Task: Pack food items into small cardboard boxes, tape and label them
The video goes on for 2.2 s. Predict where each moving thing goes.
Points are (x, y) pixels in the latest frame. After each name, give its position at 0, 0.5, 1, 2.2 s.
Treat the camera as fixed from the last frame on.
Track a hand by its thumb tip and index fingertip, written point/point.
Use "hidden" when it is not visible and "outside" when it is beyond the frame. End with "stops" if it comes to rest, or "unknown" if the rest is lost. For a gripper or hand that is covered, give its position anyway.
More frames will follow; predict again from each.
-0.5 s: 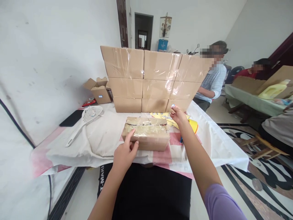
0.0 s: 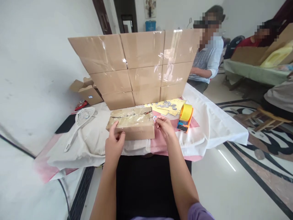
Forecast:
small cardboard box with torn taped top: (132, 123) (131, 123) (128, 121) (121, 123)
small white and blue label: (154, 118) (155, 124) (150, 123) (146, 122)
left hand: (123, 133)/(116, 123) (124, 133)/(115, 121) (118, 132)/(110, 120) (116, 133)/(106, 125)
right hand: (154, 119)/(157, 121) (154, 124)/(155, 124) (150, 122)/(149, 122) (145, 125)/(148, 114)

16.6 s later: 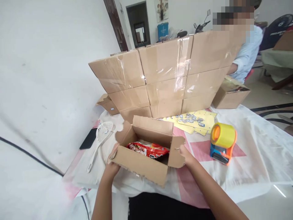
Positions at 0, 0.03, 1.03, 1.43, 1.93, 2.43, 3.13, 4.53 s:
small cardboard box with tape-covered flaps: (147, 150) (149, 150) (154, 145) (155, 139) (151, 136) (151, 135) (148, 136) (148, 136)
orange and blue tape dispenser with yellow roll: (223, 143) (223, 143) (223, 143) (223, 143) (223, 143) (220, 143) (189, 164) (185, 160)
left hand: (125, 156)/(123, 145) (125, 156)/(123, 145) (132, 151)/(129, 141) (160, 155)/(167, 144) (154, 147)/(158, 138) (155, 146)/(159, 137) (183, 174)/(182, 163) (177, 186)/(177, 186)
right hand: (168, 149)/(166, 139) (169, 149)/(166, 139) (177, 141)/(171, 142) (179, 139)/(170, 136) (244, 144)/(255, 140) (219, 139)/(214, 137) (203, 158)/(193, 167) (193, 157)/(189, 167)

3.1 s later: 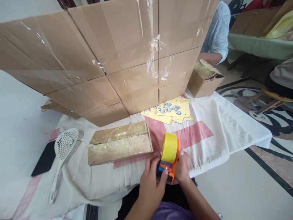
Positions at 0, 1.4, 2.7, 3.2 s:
left hand: (164, 170)/(162, 159) (159, 185)/(160, 182) (156, 198)/(156, 196) (156, 200)/(157, 199)
right hand: (181, 150)/(173, 160) (172, 151)/(169, 161) stops

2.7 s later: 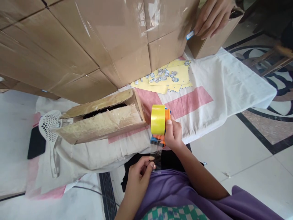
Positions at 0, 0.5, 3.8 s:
orange and blue tape dispenser with yellow roll: (160, 124) (159, 124) (184, 98)
right hand: (168, 120)/(166, 131) (168, 120)/(166, 131) (192, 77)/(184, 83)

